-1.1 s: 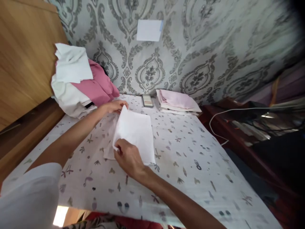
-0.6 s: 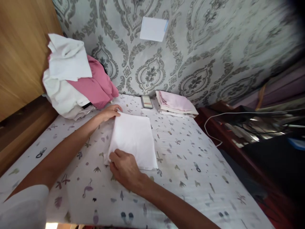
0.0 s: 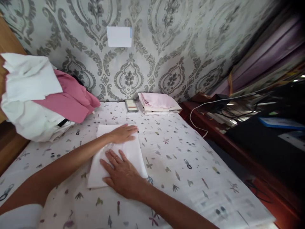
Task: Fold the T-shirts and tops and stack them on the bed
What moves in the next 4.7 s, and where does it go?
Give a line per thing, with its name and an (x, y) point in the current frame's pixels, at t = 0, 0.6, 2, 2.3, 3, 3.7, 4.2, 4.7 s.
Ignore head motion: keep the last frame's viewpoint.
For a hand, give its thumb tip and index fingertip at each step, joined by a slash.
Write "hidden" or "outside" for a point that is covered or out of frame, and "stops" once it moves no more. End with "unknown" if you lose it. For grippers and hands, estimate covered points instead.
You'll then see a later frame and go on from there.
plain white folded top: (118, 151) (118, 147) (130, 156) (130, 157) (174, 99) (165, 101) (162, 101) (162, 101)
white T-shirt with orange print: (31, 78) (31, 78) (31, 78) (31, 78) (31, 78) (31, 78) (31, 78) outside
left hand: (135, 138)/(140, 132) (135, 123)/(133, 125) (108, 140)/(105, 140) (111, 136)/(107, 144) (153, 95)/(152, 89) (147, 110)/(147, 108) (84, 100)/(88, 95) outside
right hand: (102, 179)/(101, 161) (103, 178)/(102, 161) (155, 141)/(156, 142) (146, 164)/(144, 158) unknown

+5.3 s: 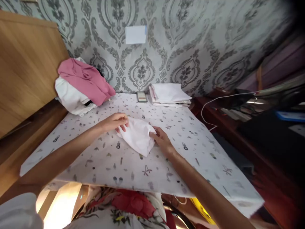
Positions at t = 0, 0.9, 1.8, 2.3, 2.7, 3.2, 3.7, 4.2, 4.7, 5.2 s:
white T-shirt with orange print: (137, 135) (135, 123) (134, 130) (127, 131) (124, 135) (123, 147) (119, 147) (121, 143) (121, 142) (127, 139)
left hand: (131, 121)/(127, 124) (111, 118)/(110, 118) (118, 130)/(121, 127) (92, 143)/(92, 147) (96, 147)/(88, 153) (108, 134)/(109, 134) (114, 121)/(114, 122) (110, 107)/(109, 107) (107, 112)/(105, 112) (113, 110)/(114, 109)
right hand: (148, 130)/(149, 126) (165, 120)/(169, 120) (147, 137)/(146, 130) (156, 152)/(151, 150) (148, 141)/(143, 142) (161, 181)/(157, 192) (152, 149)/(150, 155) (155, 114)/(157, 110) (156, 124)/(156, 124) (152, 112)/(154, 112)

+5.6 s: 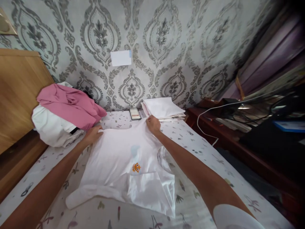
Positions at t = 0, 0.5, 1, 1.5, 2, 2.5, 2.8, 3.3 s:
white T-shirt with orange print: (125, 167) (125, 166) (129, 166) (128, 167) (128, 164) (126, 170) stops
left hand: (102, 133)/(103, 132) (99, 132)/(102, 129) (135, 127)/(134, 127) (127, 125)/(129, 123) (130, 170)/(132, 157) outside (101, 187)/(96, 191) (84, 193)/(83, 181)
right hand: (148, 120)/(147, 121) (149, 127)/(147, 124) (142, 143)/(142, 136) (143, 144)/(142, 137) (155, 210)/(154, 207) outside (169, 182)/(173, 177) (169, 186)/(170, 192)

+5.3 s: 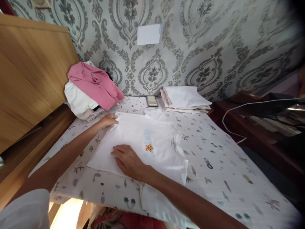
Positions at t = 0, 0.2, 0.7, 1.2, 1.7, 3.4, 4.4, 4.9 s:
right hand: (115, 160)/(110, 158) (118, 159)/(113, 156) (112, 171)/(107, 169) (112, 175)/(105, 171) (112, 176)/(104, 172) (131, 127)/(132, 120) outside (162, 115)/(162, 113)

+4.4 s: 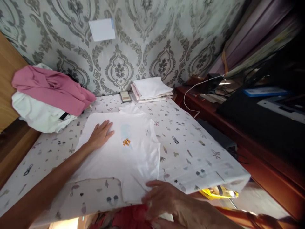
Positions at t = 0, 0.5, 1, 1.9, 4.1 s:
left hand: (113, 131)/(112, 123) (120, 157)/(129, 147) (98, 114)/(100, 114) (89, 130)/(93, 133) (83, 161)/(80, 162)
right hand: (153, 215)/(143, 219) (135, 108)/(135, 107) (133, 104)/(134, 103) (147, 134)/(142, 135) (149, 158)/(146, 159)

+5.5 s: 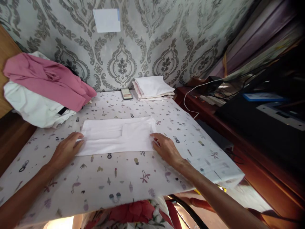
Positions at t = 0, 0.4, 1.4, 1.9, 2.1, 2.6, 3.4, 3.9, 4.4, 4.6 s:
white T-shirt with orange print: (118, 135) (118, 136) (120, 135) (119, 136) (119, 136) (119, 136) (120, 137) (127, 135) (135, 136) (135, 136)
left hand: (84, 140)/(84, 139) (105, 140)/(106, 130) (83, 140)/(82, 140) (85, 131)/(88, 133) (84, 130)/(89, 132) (98, 129)/(95, 121) (88, 123)/(84, 122) (94, 114)/(92, 113) (117, 115)/(116, 118) (117, 127)/(118, 125)
right hand: (155, 142)/(150, 136) (134, 134)/(131, 126) (131, 135)/(130, 125) (131, 135)/(130, 125) (131, 134)/(130, 125) (131, 134)/(132, 125) (76, 158)/(79, 149) (97, 147)/(96, 147) (118, 143)/(119, 145) (120, 145)/(120, 146)

